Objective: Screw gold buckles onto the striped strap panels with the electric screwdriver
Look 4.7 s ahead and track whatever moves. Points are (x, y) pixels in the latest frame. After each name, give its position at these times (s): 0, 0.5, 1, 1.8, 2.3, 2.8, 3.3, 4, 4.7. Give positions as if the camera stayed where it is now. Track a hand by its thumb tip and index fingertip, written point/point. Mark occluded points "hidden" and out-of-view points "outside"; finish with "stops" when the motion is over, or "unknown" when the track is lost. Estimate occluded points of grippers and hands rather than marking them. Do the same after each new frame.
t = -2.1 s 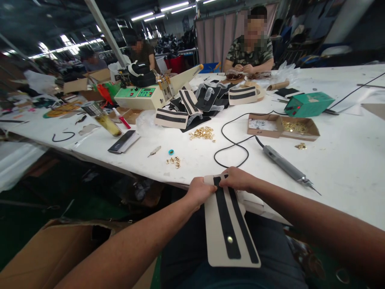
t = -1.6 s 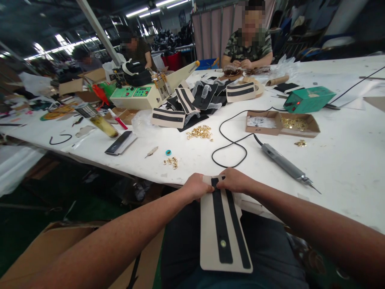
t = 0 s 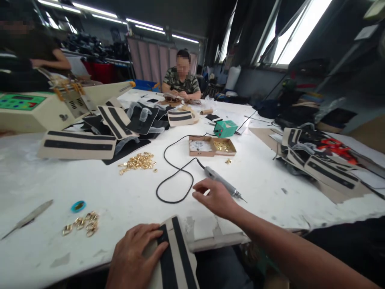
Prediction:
beige and black striped strap panel: (173, 261) (171, 265) (170, 270) outside outside outside stops
small gold screw: hidden hidden hidden (224, 173) (159, 248) (159, 247) (160, 244) (158, 243) (160, 248)
right hand: (195, 194)/(194, 190) (239, 163)/(241, 162) (239, 168)/(240, 170) (220, 179)/(224, 182) (162, 247)/(166, 253) (163, 245)/(165, 247) (162, 244)/(168, 246) (161, 239)/(166, 247) unknown

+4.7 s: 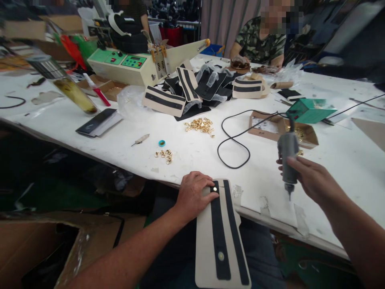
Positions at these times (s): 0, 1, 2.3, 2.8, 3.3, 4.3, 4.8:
beige and black striped strap panel: (221, 234) (222, 236) (223, 236) (221, 237) (222, 237) (220, 233) (234, 169)
gray corded electric screwdriver: hidden (249, 158) (244, 164) (245, 167) (251, 166) (258, 165) (264, 169)
left hand: (216, 195)/(215, 187) (218, 195)/(215, 187) (217, 193)/(215, 186) (219, 194)/(216, 187) (217, 193)/(216, 187) (192, 203)/(216, 188) (223, 187)/(221, 193)

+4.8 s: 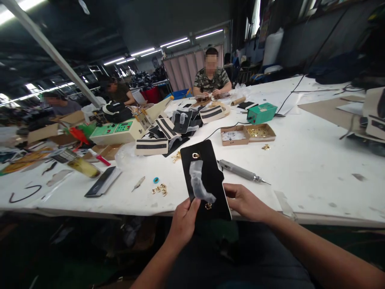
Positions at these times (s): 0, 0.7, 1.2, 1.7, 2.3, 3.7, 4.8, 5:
beige and black striped strap panel: (205, 181) (195, 187) (198, 197) (202, 200) (202, 202) (208, 228) (211, 222) (211, 223)
left hand: (199, 198)/(204, 203) (196, 199)/(203, 204) (194, 199)/(202, 205) (196, 200)/(203, 209) (190, 198)/(197, 194) (198, 201)/(210, 206) (196, 202)/(205, 199) (195, 200)/(204, 197)
right hand: (219, 201)/(211, 196) (206, 204)/(207, 203) (208, 209)/(204, 207) (213, 222)/(206, 214) (220, 207)/(220, 196) (209, 206)/(210, 205) (203, 197)/(209, 200) (206, 185)/(209, 189)

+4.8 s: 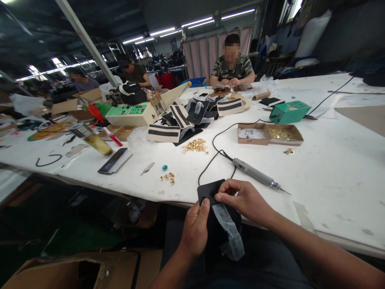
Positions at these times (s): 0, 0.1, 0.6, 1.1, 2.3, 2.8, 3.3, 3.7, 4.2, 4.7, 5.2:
beige and black striped strap panel: (164, 133) (164, 133) (164, 133) (164, 133) (157, 134) (155, 129) (156, 234) (152, 259) (153, 249) (152, 250) (154, 241)
gold buckle: hidden hidden hidden hidden hidden hidden hidden hidden (176, 183) (175, 183) (165, 219)
right hand: (215, 195)/(221, 199) (221, 183)/(222, 187) unknown

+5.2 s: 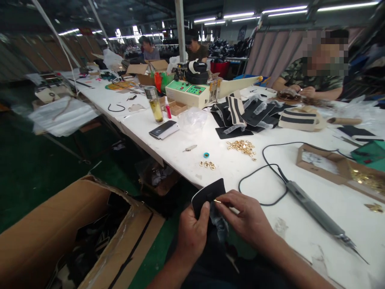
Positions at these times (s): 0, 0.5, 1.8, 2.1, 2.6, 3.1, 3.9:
beige and black striped strap panel: (213, 217) (232, 218) (286, 236) (270, 270) (259, 260) (253, 250) (254, 247)
gold buckle: (217, 201) (235, 206) (274, 218) hidden hidden hidden hidden
left hand: (209, 203)/(211, 202) (230, 209)/(231, 210) outside/(275, 220) (268, 221)/(253, 205) (271, 221)/(265, 211) (266, 218)/(265, 209) (259, 211)/(263, 194)
right hand: (220, 204)/(216, 206) (238, 208)/(235, 212) (270, 238)/(273, 224) (292, 237)/(271, 222) (281, 226)/(263, 218) (275, 220)/(276, 228) (272, 217)/(271, 216)

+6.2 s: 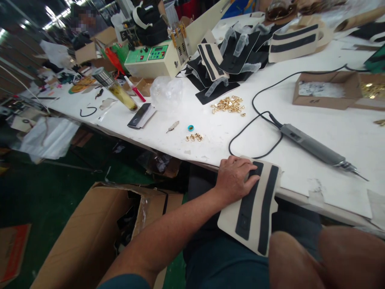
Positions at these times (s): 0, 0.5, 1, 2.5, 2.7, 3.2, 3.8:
beige and black striped strap panel: (250, 205) (251, 203) (244, 203) (259, 169) (258, 171) (255, 183) (246, 202)
small gold screw: hidden hidden hidden hidden outside outside (309, 148)
left hand: (260, 177)/(257, 168) (260, 177)/(257, 168) (256, 172)/(256, 165) (252, 164)/(254, 157) (250, 164)/(253, 157) (250, 165)/(255, 160) (255, 172)/(255, 165)

